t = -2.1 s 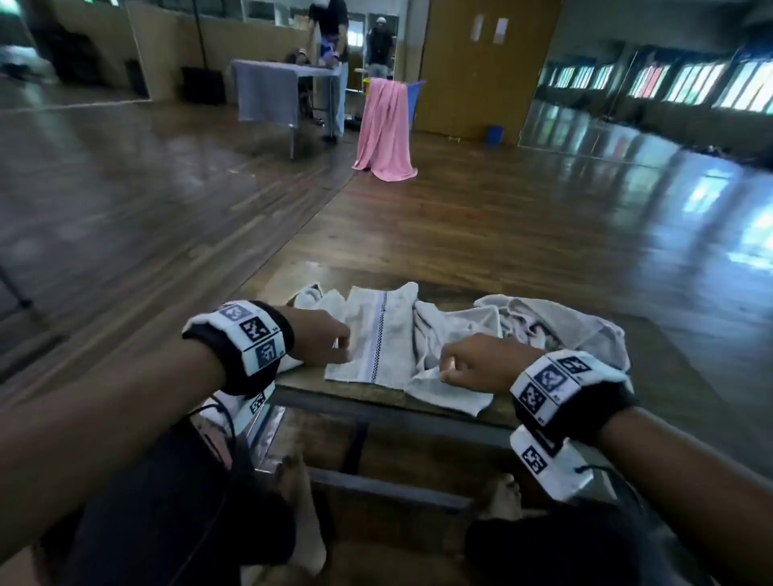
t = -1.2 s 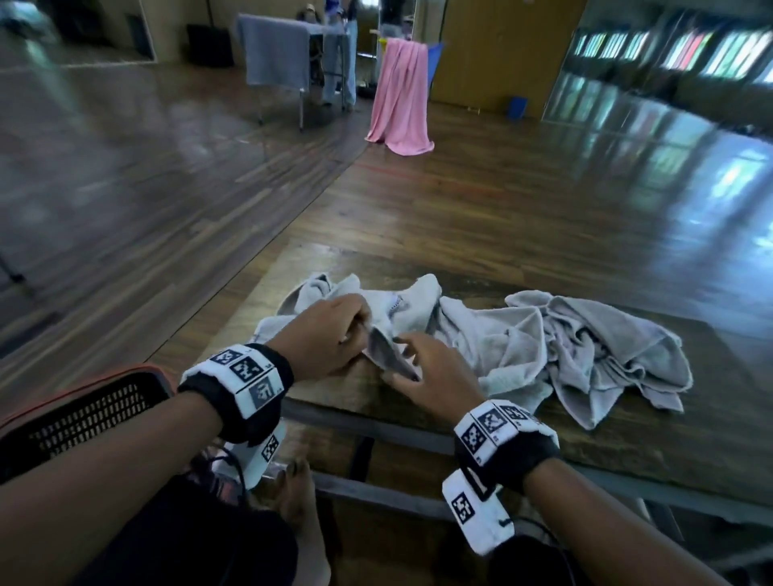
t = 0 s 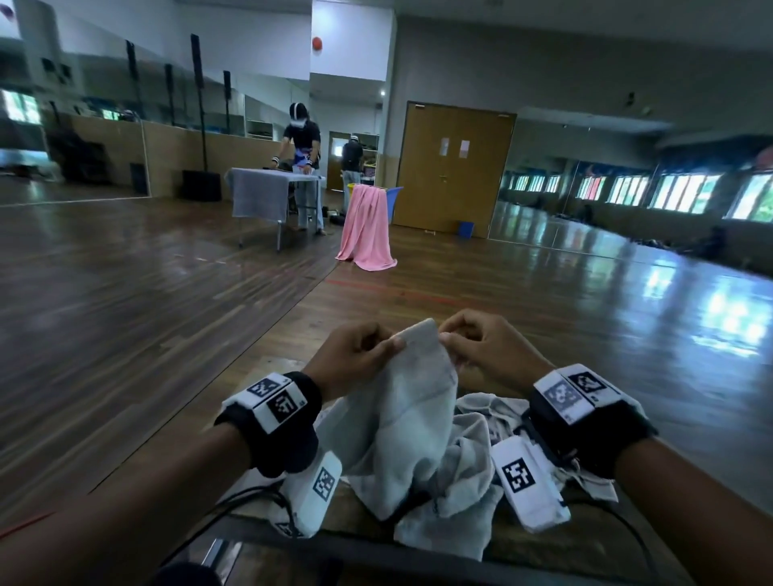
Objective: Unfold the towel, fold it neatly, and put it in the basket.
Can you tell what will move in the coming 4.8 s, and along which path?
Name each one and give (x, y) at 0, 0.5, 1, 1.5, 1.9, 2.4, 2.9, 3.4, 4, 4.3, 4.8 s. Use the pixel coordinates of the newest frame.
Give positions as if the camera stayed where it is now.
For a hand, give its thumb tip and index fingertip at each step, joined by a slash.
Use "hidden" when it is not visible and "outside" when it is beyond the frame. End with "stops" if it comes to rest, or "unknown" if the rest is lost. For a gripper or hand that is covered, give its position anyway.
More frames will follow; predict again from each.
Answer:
grey towel with checkered purple stripe: (396, 417) (398, 433) (428, 446) (439, 452) (434, 436) (424, 325) (434, 243) (442, 273) (412, 405) (401, 478) (402, 476)
left hand: (402, 339)/(392, 352) (364, 425)/(347, 433) (324, 387)/(325, 389) (428, 417)/(423, 416) (362, 426)/(359, 429) (315, 207)/(326, 212) outside (322, 57)/(319, 62) (332, 281)/(326, 285) (315, 486)/(314, 487) (336, 479)/(333, 484)
right hand: (439, 337)/(440, 339) (470, 328)/(470, 335) (494, 359)/(491, 357) (472, 374)/(469, 373) (512, 342)/(508, 342) (554, 225)/(547, 227) (685, 18)/(671, 26) (623, 96)/(621, 96) (526, 298)/(522, 292) (497, 491)/(484, 485) (472, 485)/(462, 489)

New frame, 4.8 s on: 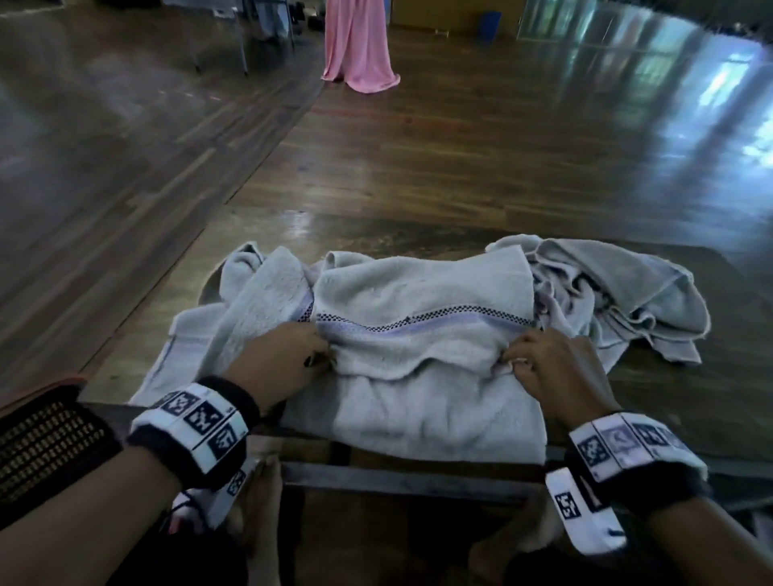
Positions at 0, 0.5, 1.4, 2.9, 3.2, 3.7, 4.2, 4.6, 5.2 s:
grey towel with checkered purple stripe: (419, 350) (420, 335) (427, 342) (423, 332) (440, 308) (478, 318) (432, 383) (426, 398) (420, 354)
left hand: (331, 358)/(330, 364) (321, 326)/(326, 327) (297, 410)/(312, 402) (296, 398)/(301, 381) (279, 309)/(277, 306) (186, 29)/(197, 31) (283, 288)/(287, 282) (292, 430)/(287, 424) (298, 344)/(296, 339)
right hand: (514, 356)/(498, 359) (553, 309)/(537, 300) (556, 441)/(540, 422) (554, 418)/(546, 397) (609, 344)/(605, 324) outside (612, 316)/(611, 303) (560, 459)/(548, 438) (542, 363)/(533, 348)

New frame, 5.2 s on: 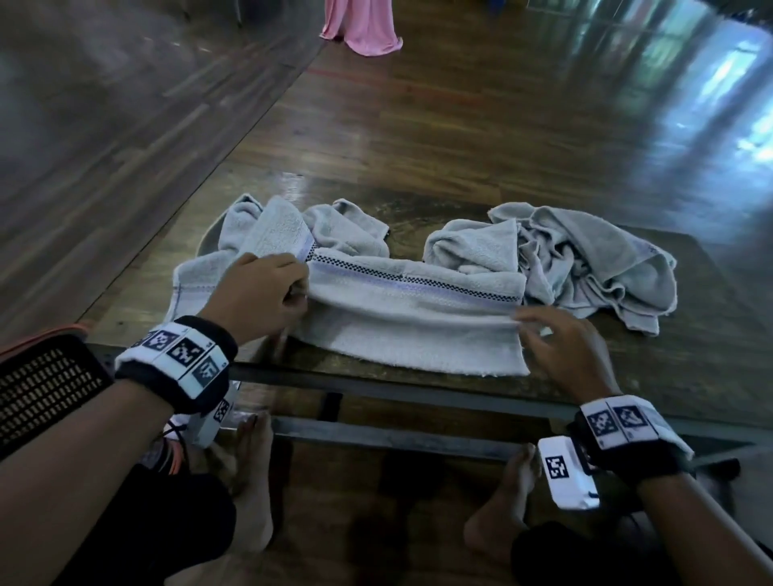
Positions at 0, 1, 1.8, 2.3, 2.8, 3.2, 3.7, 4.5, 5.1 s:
grey towel with checkered purple stripe: (411, 314) (413, 327) (426, 378) (416, 359) (422, 364) (421, 364) (422, 365) (415, 367) (388, 321)
left hand: (297, 300)/(295, 294) (294, 382)/(299, 343) (287, 298)/(294, 281) (311, 293)/(312, 296) (360, 317)/(373, 310) (370, 311)/(369, 309) (364, 305)/(366, 305) (323, 318)/(320, 314) (440, 362)/(433, 356)
right hand: (522, 327)/(515, 314) (509, 414)/(509, 368) (602, 350)/(585, 333) (535, 321)/(528, 321) (480, 333)/(479, 316) (476, 324)/(476, 317) (482, 319)/(484, 319) (512, 337)/(510, 328) (504, 325)/(498, 318)

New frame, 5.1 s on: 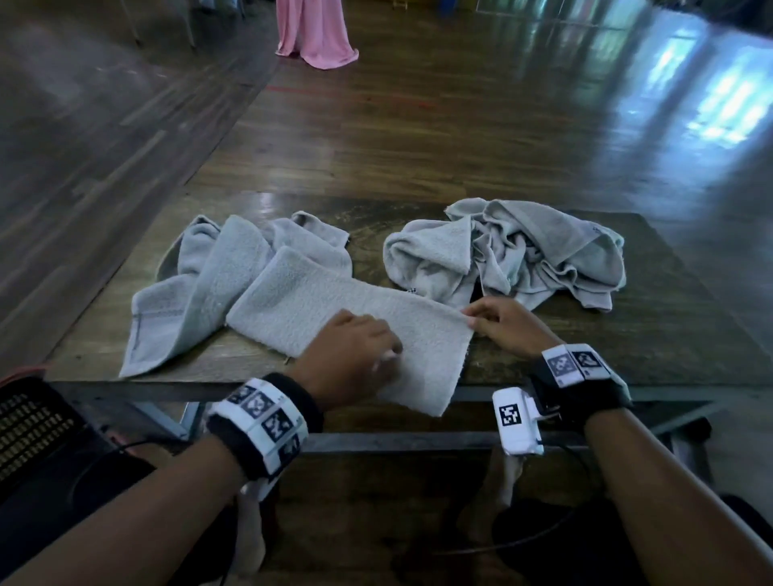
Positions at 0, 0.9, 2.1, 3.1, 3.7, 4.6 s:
grey towel with checkered purple stripe: (353, 326) (395, 333) (334, 333) (313, 325) (396, 390) (382, 361)
left hand: (401, 360)/(397, 356) (460, 382)/(462, 366) (276, 327)/(259, 337) (243, 276)/(237, 280) (351, 345)/(338, 345) (333, 313)/(340, 314)
right hand: (466, 318)/(461, 312) (512, 297)/(501, 295) (329, 270)/(336, 275) (338, 269)/(349, 261) (429, 348)/(434, 331) (410, 315)/(412, 311)

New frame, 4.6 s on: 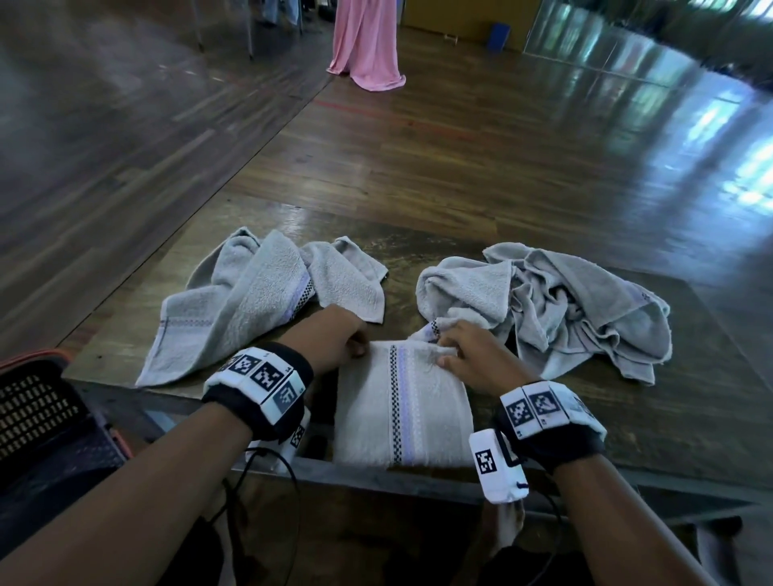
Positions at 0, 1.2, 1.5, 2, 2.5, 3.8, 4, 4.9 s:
grey towel with checkered purple stripe: (402, 404) (396, 412) (397, 413) (396, 408) (400, 404) (380, 383) (387, 389) hidden
left hand: (358, 345)/(364, 347) (378, 352)/(382, 349) (369, 351)/(373, 355) (370, 341)/(379, 339) (387, 385)/(380, 342) (322, 356)/(333, 343) (284, 343)/(305, 326) unknown
right hand: (436, 358)/(439, 354) (435, 359)/(443, 352) (440, 357)/(440, 354) (434, 351)/(432, 349) (416, 385)/(433, 348) (457, 399)/(444, 371) (503, 405)/(478, 352) unknown

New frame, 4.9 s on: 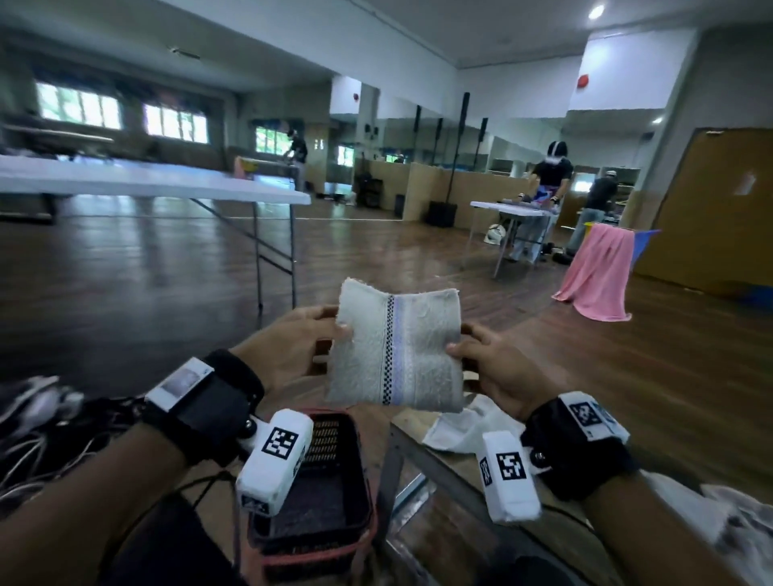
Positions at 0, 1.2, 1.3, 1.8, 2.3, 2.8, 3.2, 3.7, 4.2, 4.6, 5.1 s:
grey towel with checkered purple stripe: (395, 347) (306, 480) (306, 482) stops
grey towel with checkered purple stripe: (465, 426) (465, 426) (465, 426) (465, 426) (465, 426) (465, 426) (465, 426) (500, 426) (502, 434) (491, 428) (512, 403)
left hand: (356, 335)/(362, 320) (285, 476)/(282, 483) (286, 481)/(283, 486) (297, 483)/(290, 468) (295, 481)/(285, 493) (343, 368)/(332, 375) (448, 377)/(427, 380) (459, 451)/(450, 432) (447, 441)/(449, 440) (463, 397)/(465, 398) (443, 305)/(444, 309)
right hand: (445, 347)/(440, 333) (327, 474)/(323, 477) (327, 479)/(326, 479) (313, 486)/(320, 469) (317, 482)/(326, 484) (402, 389)/(411, 390) (517, 406)/(520, 408) (491, 441)/(487, 430) (482, 455)/(467, 438) (515, 420)/(517, 408) (595, 376)/(596, 368)

